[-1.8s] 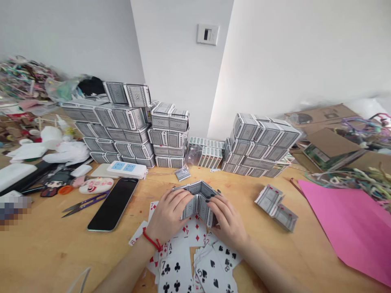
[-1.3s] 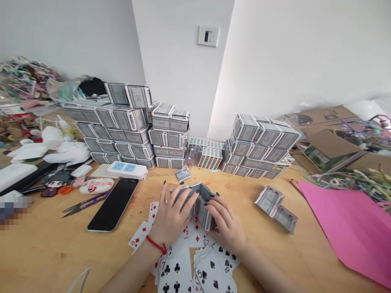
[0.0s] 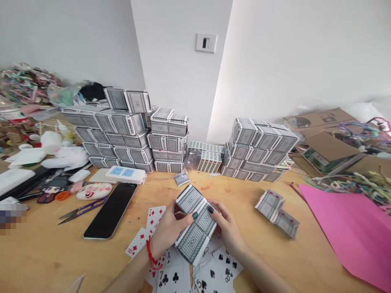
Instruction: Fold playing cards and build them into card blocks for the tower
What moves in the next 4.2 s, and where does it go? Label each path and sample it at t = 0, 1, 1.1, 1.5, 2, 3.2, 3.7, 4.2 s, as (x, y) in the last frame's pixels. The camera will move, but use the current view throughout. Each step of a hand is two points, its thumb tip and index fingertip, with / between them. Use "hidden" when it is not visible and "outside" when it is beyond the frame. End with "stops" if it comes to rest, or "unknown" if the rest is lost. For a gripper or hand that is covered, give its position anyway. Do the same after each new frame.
L-shaped playing-card box: (195, 222) (194, 225) (193, 217) (201, 212) (198, 208) (201, 212) (201, 213) (209, 203)
left hand: (196, 214)/(191, 204) (176, 199)/(179, 192) (171, 196)/(173, 191) (182, 208)/(181, 203) (191, 219)/(196, 201) (201, 191)/(204, 194) (202, 189)/(205, 193) (196, 186)/(198, 179)
right hand: (210, 210)/(206, 205) (208, 219)/(204, 198) (210, 217)/(208, 194) (225, 201)/(227, 186) (211, 221)/(203, 205) (225, 208)/(223, 198) (222, 205)/(218, 199) (229, 191)/(225, 187)

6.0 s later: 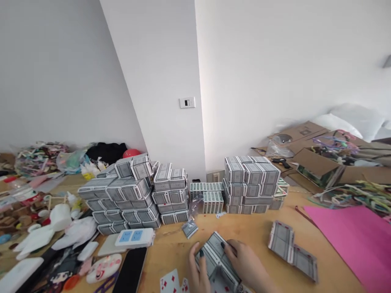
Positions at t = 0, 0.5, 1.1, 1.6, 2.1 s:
L-shaped playing-card box: (219, 260) (219, 259) (220, 252) (220, 251) (216, 249)
left hand: (198, 258)/(196, 246) (197, 247)/(200, 237) (201, 233)/(203, 231) (204, 233)/(205, 225) (198, 224)/(201, 216)
right hand: (226, 246)/(223, 251) (223, 238)/(217, 227) (220, 231)/(216, 228) (217, 231)/(218, 227) (226, 227)/(223, 225)

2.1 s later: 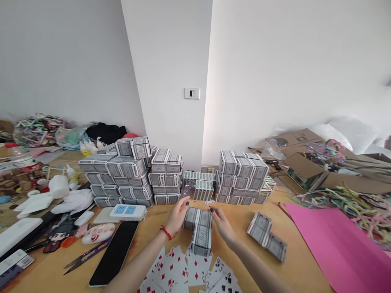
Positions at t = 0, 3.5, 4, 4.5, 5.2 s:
right hand: (211, 210)/(210, 209) (206, 225)/(206, 212) (205, 230)/(199, 226) (204, 232)/(208, 215) (199, 228)/(199, 213)

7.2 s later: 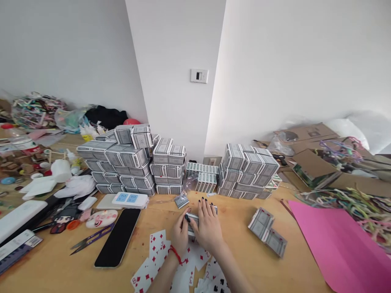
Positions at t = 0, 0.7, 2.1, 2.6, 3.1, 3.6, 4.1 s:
L-shaped playing-card box: (197, 224) (200, 231) stops
left hand: (186, 218)/(190, 209) (199, 203)/(199, 210) (202, 242)/(202, 218) (194, 251)/(204, 229) (198, 250)/(203, 230) (194, 250)/(203, 230) (194, 250)/(203, 232)
right hand: (191, 218)/(198, 204) (205, 203)/(206, 211) (215, 245)/(210, 222) (211, 254)/(205, 230) (209, 252)/(206, 231) stops

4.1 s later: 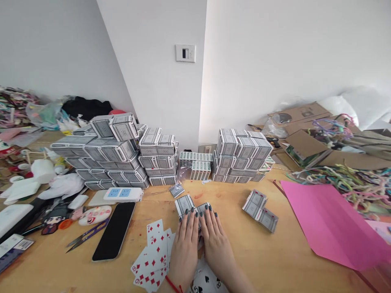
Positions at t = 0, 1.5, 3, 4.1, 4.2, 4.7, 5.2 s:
L-shaped playing-card box: (195, 216) (194, 215) (192, 214) (195, 217) (195, 218) (202, 203) (195, 211)
left hand: (190, 235)/(198, 218) (190, 252)/(197, 229) (192, 238)/(202, 224) (186, 208)/(178, 193) (183, 209)/(176, 196) (185, 218)/(195, 210) (169, 209)/(172, 203)
right hand: (203, 236)/(199, 217) (208, 241)/(203, 222) (207, 206)/(203, 201) (205, 226)/(209, 202) (206, 231)/(210, 203) (199, 220)/(199, 191) (214, 196)/(210, 187)

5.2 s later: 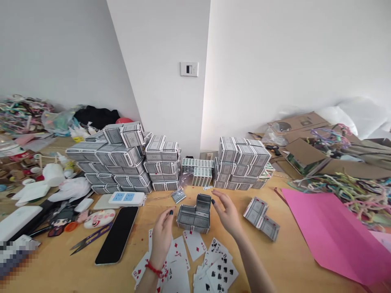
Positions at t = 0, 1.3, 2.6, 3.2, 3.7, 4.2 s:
L-shaped playing-card box: (197, 216) (199, 219) (193, 234) stops
shallow L-shaped playing-card lid: (261, 219) (261, 219) (255, 222) (229, 210) (193, 211) (198, 212)
left hand: (171, 213)/(174, 208) (188, 199)/(192, 198) (175, 204)/(182, 202) (187, 229)/(191, 213) (191, 218)/(191, 213) unknown
right hand: (215, 201)/(211, 192) (211, 198)/(206, 198) (264, 228)/(265, 230) (241, 211)/(237, 208) (223, 224)/(221, 206) (204, 224)/(215, 200)

